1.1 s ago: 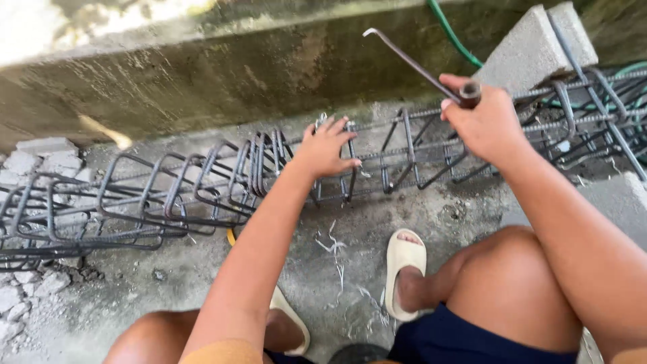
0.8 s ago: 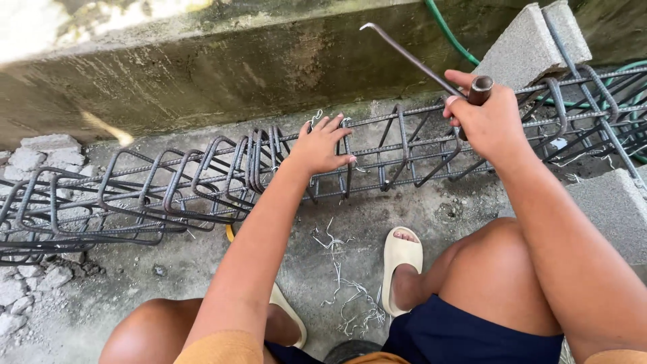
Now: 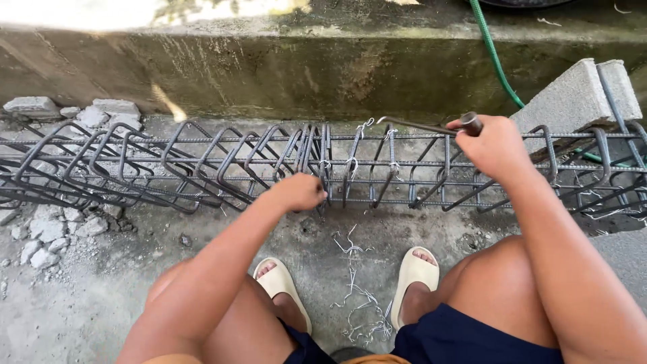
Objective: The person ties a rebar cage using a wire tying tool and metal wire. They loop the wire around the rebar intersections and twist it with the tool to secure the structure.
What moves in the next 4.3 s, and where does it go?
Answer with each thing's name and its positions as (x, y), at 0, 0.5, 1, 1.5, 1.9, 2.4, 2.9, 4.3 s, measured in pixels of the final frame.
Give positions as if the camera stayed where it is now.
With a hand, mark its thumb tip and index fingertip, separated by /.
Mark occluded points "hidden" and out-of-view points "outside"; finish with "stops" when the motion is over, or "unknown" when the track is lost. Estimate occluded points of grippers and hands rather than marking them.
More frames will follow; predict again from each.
metal hooked wire tying tool: (435, 128) (410, 132) (399, 130) (396, 120) (399, 125) (399, 125) (430, 124) (374, 114)
silver tie wire: (364, 126) (364, 126) (361, 118) (358, 119) (357, 119) (355, 119) (348, 121) (348, 121)
rectangular rebar stirrup: (286, 162) (286, 162) (286, 162) (286, 162) (286, 162) (286, 162) (272, 168) (229, 167)
left hand: (323, 192)/(315, 191) (349, 180)/(343, 186) (352, 179)/(349, 189) (353, 181)/(349, 189) (354, 178)/(353, 187) (353, 178)/(348, 185) (277, 139)/(262, 147) (236, 124)/(231, 138)
right hand: (463, 133)/(455, 126) (432, 135)/(435, 141) (422, 136)/(425, 137) (416, 128)/(413, 126) (419, 130)/(420, 134) (417, 135)/(420, 137) (459, 135)/(449, 124) (406, 121)/(391, 110)

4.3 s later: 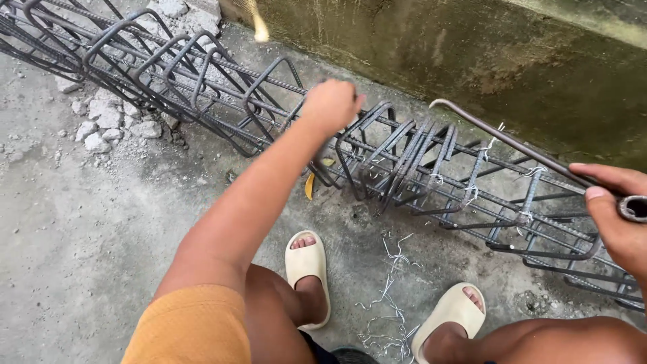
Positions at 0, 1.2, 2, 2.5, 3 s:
metal hooked wire tying tool: (548, 162) (401, 158) (547, 191) (555, 197) (592, 233)
rectangular rebar stirrup: (364, 150) (364, 150) (373, 160) (371, 160) (337, 154)
left hand: (357, 96)/(343, 109) (317, 123)/(297, 130) (399, 175)/(400, 183) (399, 167)/(382, 173) (350, 159)/(352, 165)
right hand: (596, 192)/(581, 169) (444, 201)/(426, 178) (606, 254)/(576, 206) (616, 249)/(594, 211) outside/(638, 242)

